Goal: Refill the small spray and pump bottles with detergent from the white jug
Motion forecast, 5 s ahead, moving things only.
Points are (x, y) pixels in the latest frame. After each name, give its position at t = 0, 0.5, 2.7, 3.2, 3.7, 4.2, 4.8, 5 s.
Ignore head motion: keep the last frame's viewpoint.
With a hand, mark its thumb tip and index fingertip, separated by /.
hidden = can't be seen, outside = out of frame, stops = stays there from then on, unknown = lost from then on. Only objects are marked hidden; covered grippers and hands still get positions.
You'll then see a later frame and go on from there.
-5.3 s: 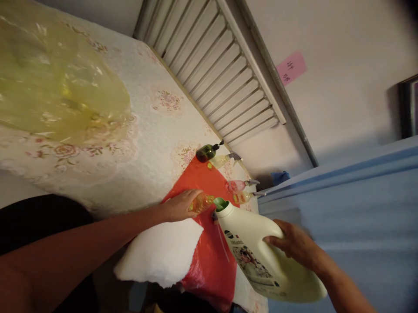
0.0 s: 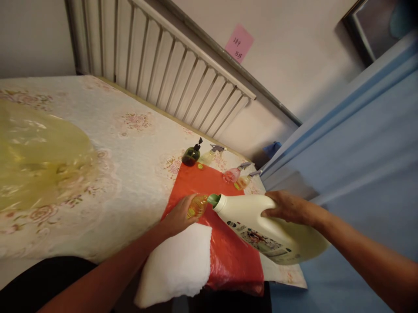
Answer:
white detergent jug: (268, 228) (268, 227) (209, 176) stops
grey trigger spray head with tube: (221, 212) (221, 212) (221, 212) (222, 209) (230, 205) (271, 186) (246, 174) (231, 183)
right hand: (264, 213)/(264, 210) (264, 213)/(264, 211) (220, 185)/(218, 178) (226, 204)/(228, 204) (228, 208)/(228, 210) (260, 194)/(263, 189) (236, 182)/(236, 175) (220, 189)/(222, 181)

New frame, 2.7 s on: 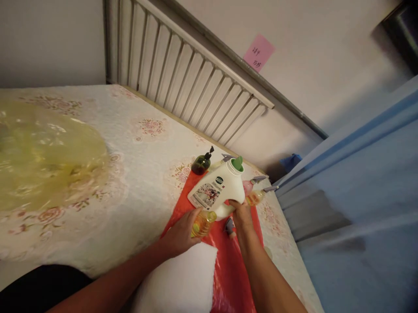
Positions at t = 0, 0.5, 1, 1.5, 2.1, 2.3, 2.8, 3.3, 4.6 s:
yellow ribbed bottle: (202, 224) (202, 223) (202, 224) (203, 224) (203, 224) (203, 224) (203, 224) (204, 224) (244, 269)
grey trigger spray head with tube: (230, 227) (231, 227) (240, 223) (294, 214) (260, 196) (241, 203) (222, 214) (224, 215) (280, 266)
left hand: (199, 237)/(203, 208) (201, 235)/(201, 207) (200, 236)/(202, 210) (200, 238)/(202, 210) (200, 238)/(202, 210) (199, 239)/(202, 210) (198, 239)/(203, 212) (200, 237)/(205, 213) (243, 287)/(245, 258)
right hand: (230, 200)/(228, 192) (236, 222)/(238, 222) (238, 227)/(237, 230) (280, 222)/(284, 215) (251, 204)/(251, 195) (230, 208)/(233, 199) (213, 219)/(214, 211) (214, 222)/(216, 211) (271, 274)/(266, 266)

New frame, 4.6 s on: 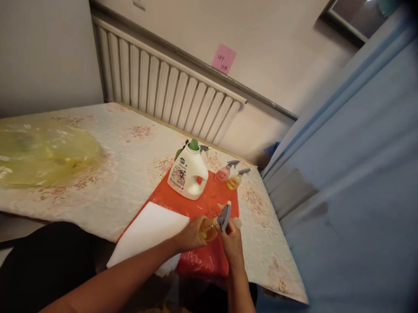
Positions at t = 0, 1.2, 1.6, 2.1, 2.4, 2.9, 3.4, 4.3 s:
right hand: (216, 223)/(216, 220) (214, 223)/(215, 221) (213, 224)/(215, 218) (212, 223)/(216, 222) (213, 224)/(215, 221) (212, 224)/(214, 222) (206, 233)/(212, 222) (209, 231)/(214, 222)

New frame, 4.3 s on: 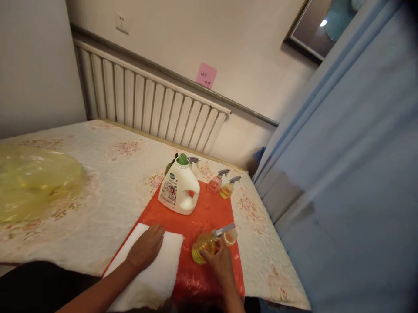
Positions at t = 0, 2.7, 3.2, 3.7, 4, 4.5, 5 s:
yellow ribbed bottle: (204, 248) (227, 199) stops
grey trigger spray head with tube: (223, 231) (240, 189) stops
pale yellow spray bottle with grey trigger: (193, 166) (193, 166) (189, 164) (208, 160) (220, 178) (207, 243) (201, 253)
right hand: (205, 249)/(210, 237) (190, 181)/(195, 174) (183, 172)/(186, 168) (203, 165)/(207, 163) (215, 182)/(220, 179) (204, 243)/(208, 236) (199, 253)/(206, 240)

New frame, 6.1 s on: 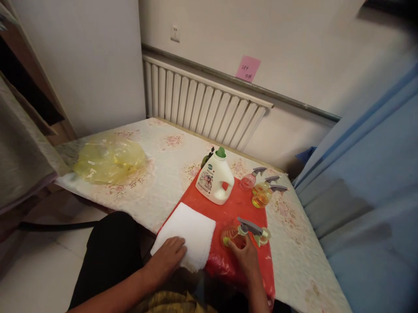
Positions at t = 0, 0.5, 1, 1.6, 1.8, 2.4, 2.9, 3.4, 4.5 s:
white paper towel: (186, 236) (186, 236) (186, 236) (186, 236) (186, 236) (187, 239) (185, 244) (192, 281) (187, 236)
left hand: (177, 257)/(187, 250) (180, 249)/(187, 245) (198, 220)/(202, 217) (198, 218)/(199, 218) (197, 219)/(199, 220) (196, 221)/(200, 218) (190, 225)/(192, 228) (177, 269)/(182, 270) (199, 221)/(202, 209)

